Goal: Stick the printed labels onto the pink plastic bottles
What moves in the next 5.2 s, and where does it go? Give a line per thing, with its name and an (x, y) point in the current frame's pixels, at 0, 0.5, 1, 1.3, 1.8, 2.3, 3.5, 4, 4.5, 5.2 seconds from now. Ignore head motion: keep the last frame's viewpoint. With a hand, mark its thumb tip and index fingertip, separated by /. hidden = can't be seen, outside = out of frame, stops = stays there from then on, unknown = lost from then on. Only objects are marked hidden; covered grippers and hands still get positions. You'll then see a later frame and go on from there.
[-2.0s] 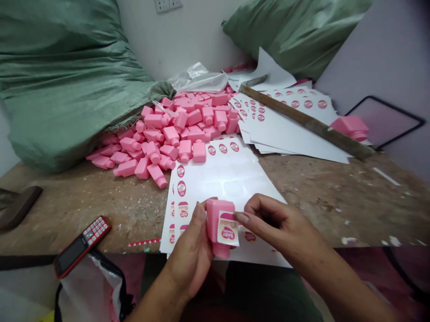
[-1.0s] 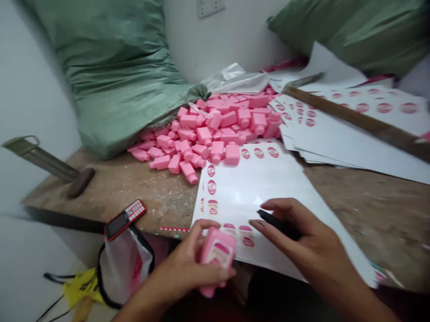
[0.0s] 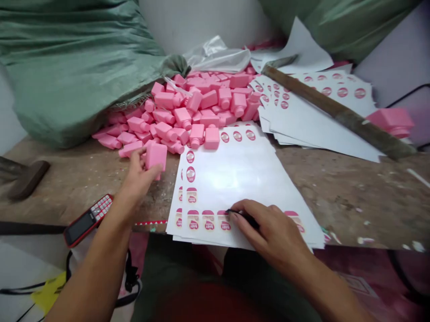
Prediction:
pink plastic bottle: (156, 158) (208, 190) (208, 191) (204, 189) (209, 193) (229, 212) hidden hidden hidden hidden
pink plastic bottle: (150, 149) (150, 149) (150, 149) (150, 149) (150, 149) (150, 149) (150, 149) (150, 149) (143, 147) (197, 193)
pink printed label: (224, 221) (224, 221) (224, 221) (224, 221) (239, 220) (234, 214) hidden hidden hidden hidden
black pen-like tool: (247, 218) (252, 219) (250, 218) (251, 218) (279, 212) hidden hidden hidden (259, 215) (239, 217)
left hand: (169, 168)/(158, 154) (214, 183)/(212, 178) (211, 183)/(210, 179) (208, 182)/(208, 177) (213, 183)/(212, 179) (216, 182)/(236, 189) (98, 213)/(103, 205) (152, 150)/(147, 141) (145, 150)/(138, 136) (204, 191)/(196, 176)
right hand: (235, 213)/(232, 214) (242, 212)/(238, 215) (239, 211)/(237, 215) (238, 211)/(240, 215) (248, 203)/(263, 218) (245, 198)/(259, 212) unknown

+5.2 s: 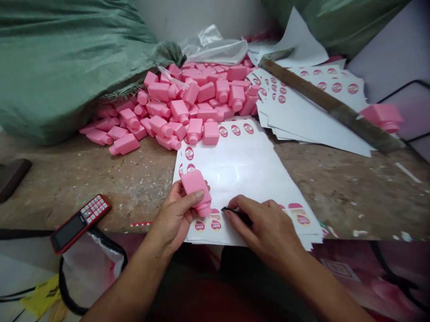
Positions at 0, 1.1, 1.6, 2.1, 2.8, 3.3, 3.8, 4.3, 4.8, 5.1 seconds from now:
pink plastic bottle: (196, 191) (193, 191) (211, 208) (220, 217) (143, 249) hidden hidden hidden hidden hidden
pink plastic bottle: (124, 145) (124, 145) (124, 145) (124, 145) (124, 145) (124, 145) (149, 154) (193, 184) stops
pink printed label: (215, 220) (215, 221) (229, 218) (226, 216) (147, 250) hidden hidden hidden hidden hidden
black pen-like tool: (241, 216) (235, 215) (278, 208) (269, 208) hidden hidden (233, 217) stops
left hand: (205, 190)/(195, 174) (197, 187)/(194, 177) (200, 184)/(210, 182) (223, 201)/(223, 191) (150, 275)/(151, 218) (112, 166)/(112, 151) (156, 159)/(147, 148) (197, 181)/(196, 173) (199, 182)/(197, 174) (196, 180)/(195, 173)
right hand: (230, 209)/(230, 212) (222, 207)/(233, 216) (238, 200)/(254, 214) (235, 199)/(250, 213) unknown

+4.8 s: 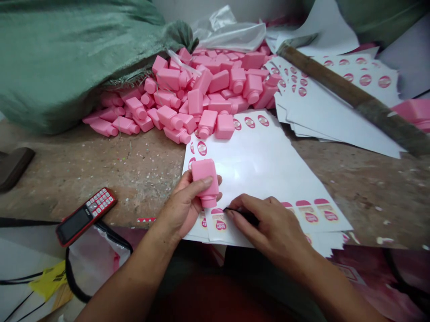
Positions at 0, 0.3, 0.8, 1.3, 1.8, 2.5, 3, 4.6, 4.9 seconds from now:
pink plastic bottle: (205, 181) (202, 181) (202, 181) (201, 181) (228, 206) (238, 214) (233, 217) hidden hidden
pink plastic bottle: (169, 117) (169, 117) (169, 117) (169, 117) (169, 117) (169, 117) (169, 117) hidden (192, 161)
pink printed label: (219, 220) (219, 220) (219, 220) (219, 221) (262, 228) (256, 218) (243, 216) hidden hidden
black pen-like tool: (246, 216) (246, 215) (246, 216) (246, 216) (304, 210) (293, 206) (296, 195) (308, 202) (280, 209)
left hand: (212, 179)/(209, 170) (208, 177)/(206, 169) (208, 178)/(206, 169) (208, 178)/(207, 170) (221, 179)/(229, 177) (249, 207)/(241, 188) (249, 215)/(233, 192) (162, 126)/(173, 114) (188, 167)/(178, 144)
right hand: (234, 209)/(232, 213) (235, 207)/(234, 213) (237, 209)/(235, 212) (227, 209)/(239, 217) (260, 198)/(275, 214) (257, 195)/(268, 210) (269, 187)/(262, 184) (272, 195)/(274, 196) (255, 207)/(255, 209)

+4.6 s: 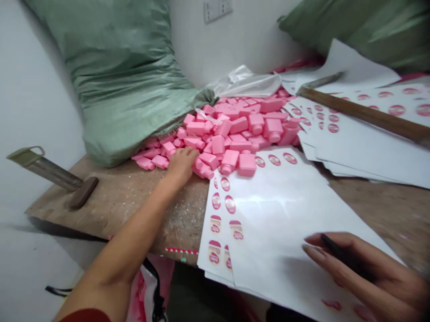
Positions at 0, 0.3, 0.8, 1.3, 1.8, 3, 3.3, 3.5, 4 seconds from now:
pink plastic bottle: hidden (214, 197) (226, 193) (224, 196) (223, 195) (223, 194) (238, 222) (251, 247) (256, 252)
pink printed label: (236, 231) (236, 231) (236, 231) (236, 231) (236, 231) (249, 240) (265, 247) (264, 254) (263, 252)
black pen-like tool: (346, 258) (310, 261) (262, 228) (258, 227) (259, 228) (288, 233) hidden hidden hidden
left hand: (189, 164)/(198, 155) (210, 203)/(202, 182) (229, 198)/(222, 182) (226, 191)/(226, 184) (224, 191)/(225, 184) (222, 190)/(223, 186) (246, 217)/(235, 197) (230, 214)/(245, 214) (248, 228)/(251, 220)
right hand: (300, 243)/(304, 244) (280, 253)/(283, 256) (252, 222)/(248, 221) (249, 220)/(249, 224) (250, 222)/(251, 224) (254, 224)/(272, 237) (272, 227)/(293, 246) (269, 236)/(292, 254) (270, 232)/(285, 250)

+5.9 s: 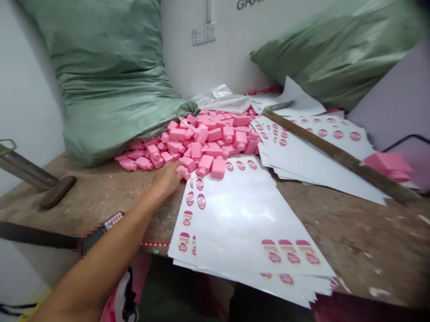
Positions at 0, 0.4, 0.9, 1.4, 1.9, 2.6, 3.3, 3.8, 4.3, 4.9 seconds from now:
pink plastic bottle: (183, 172) (182, 170) (174, 168) (232, 216) (233, 218) (231, 217) (231, 217) (243, 230) (251, 241) (239, 255)
pink printed label: (271, 251) (271, 251) (271, 251) (271, 251) (271, 251) (271, 251) (249, 253) (268, 252) (256, 241) (242, 247)
black pen-like tool: hidden (427, 313) (341, 271) (288, 262) (276, 258) (275, 256) (270, 254) (322, 259) (299, 242) (263, 242)
left hand: (181, 170)/(182, 166) (191, 167)/(177, 167) (179, 172)/(167, 165) (241, 214)/(237, 206) (241, 216)/(236, 207) (237, 214)/(234, 207) (233, 208)/(235, 206) (242, 211)/(243, 208) (236, 211)/(250, 215) (266, 269)/(244, 226)

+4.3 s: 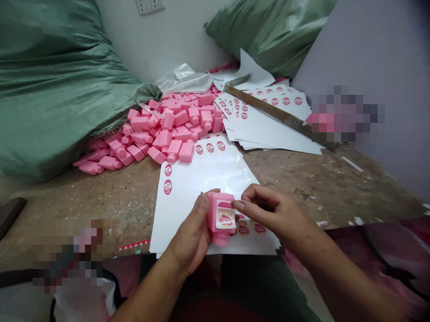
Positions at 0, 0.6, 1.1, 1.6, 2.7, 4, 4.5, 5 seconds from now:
pink plastic bottle: (222, 216) (214, 231) hidden hidden hidden hidden hidden hidden
pink plastic bottle: (157, 155) (157, 155) (157, 155) (160, 156) (230, 194) (227, 195) (225, 192) (222, 192)
pink printed label: (225, 215) (215, 223) hidden hidden hidden hidden hidden hidden
pink printed label: (242, 225) (242, 225) (242, 225) (242, 225) (242, 225) (242, 225) (242, 225) (257, 220)
black pen-like tool: (262, 205) (234, 213) (252, 211) (268, 208) (270, 224) (265, 222) (267, 222) (296, 217)
left hand: (205, 191)/(221, 191) (237, 238)/(217, 203) outside/(88, 277) (160, 155)/(157, 149) (233, 190)/(232, 184) (225, 188)/(230, 184) (222, 186)/(228, 181) (218, 183)/(225, 181)
right hand: (231, 202)/(246, 212) (220, 209)/(227, 200) unknown

